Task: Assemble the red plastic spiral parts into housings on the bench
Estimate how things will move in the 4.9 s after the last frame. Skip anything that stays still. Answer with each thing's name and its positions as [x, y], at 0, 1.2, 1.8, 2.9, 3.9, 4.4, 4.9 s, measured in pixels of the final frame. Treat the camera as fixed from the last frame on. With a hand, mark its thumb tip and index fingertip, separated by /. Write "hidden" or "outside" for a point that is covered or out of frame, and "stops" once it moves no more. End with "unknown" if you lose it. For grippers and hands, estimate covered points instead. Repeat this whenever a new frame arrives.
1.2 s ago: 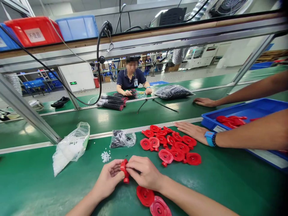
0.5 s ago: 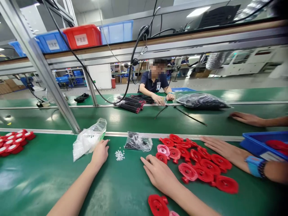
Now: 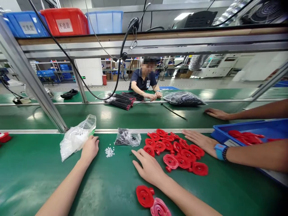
right hand: [136, 160]/[131, 151] [140, 155]/[134, 154] [141, 155]/[135, 152] [139, 156]/[134, 153] [144, 149]/[140, 149] [150, 147]/[144, 146] [149, 153]/[147, 155]

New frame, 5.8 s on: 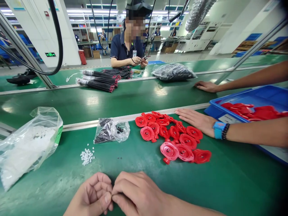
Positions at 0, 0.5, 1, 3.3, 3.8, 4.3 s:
red plastic spiral part: [139, 206] [139, 206] [139, 206] hidden hidden [115, 189]
left hand: [112, 194]/[110, 189] [111, 189]/[108, 185] [109, 185]/[104, 184] unknown
right hand: [116, 196]/[116, 199] [114, 193]/[111, 195] [116, 189]/[104, 190] [107, 192]/[104, 180] [113, 181]/[112, 176] [122, 179]/[121, 179]

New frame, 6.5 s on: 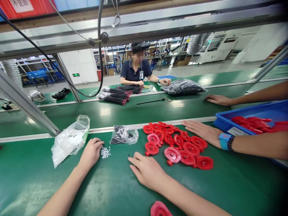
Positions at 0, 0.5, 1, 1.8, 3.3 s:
red plastic spiral part: [161, 210] [161, 210] [161, 210] [161, 210] [122, 169]
left hand: [102, 144]/[106, 144] [109, 149]/[109, 152] [123, 165]/[121, 172] [123, 165]/[122, 174] [128, 176]/[124, 157]
right hand: [133, 165]/[130, 162] [132, 161]/[128, 158] [125, 164]/[124, 168] [125, 170]/[118, 171] [129, 169]/[127, 171]

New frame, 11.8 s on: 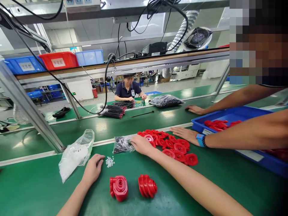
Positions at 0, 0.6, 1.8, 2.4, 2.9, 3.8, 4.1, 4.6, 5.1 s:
left hand: [103, 160]/[106, 159] [105, 161]/[107, 163] [123, 175]/[122, 184] [116, 167]/[117, 177] [117, 167]/[117, 177] [115, 164]/[114, 174] [115, 164]/[115, 173] [115, 164]/[115, 174] [116, 165]/[116, 176]

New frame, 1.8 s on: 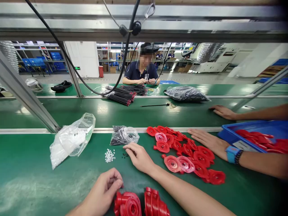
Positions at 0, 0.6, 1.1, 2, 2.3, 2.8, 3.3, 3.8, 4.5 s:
stack of red plastic parts: [128, 205] [128, 205] [128, 205] [128, 205] [128, 205] [128, 205] [128, 205] [119, 188] [112, 165]
left hand: [124, 178]/[121, 186] [117, 166]/[116, 175] [118, 166]/[116, 176] [116, 162]/[113, 172] [116, 162]/[113, 172] [115, 162]/[113, 172] [116, 164]/[115, 175] [126, 196]/[123, 176] [109, 160]/[106, 158]
right hand: [127, 149]/[122, 150] [124, 160]/[122, 160] [119, 167]/[118, 169] [118, 175]/[108, 164] [118, 175]/[109, 164] [117, 179]/[108, 166] [119, 168]/[115, 169] [124, 154]/[124, 156] [123, 166]/[120, 165]

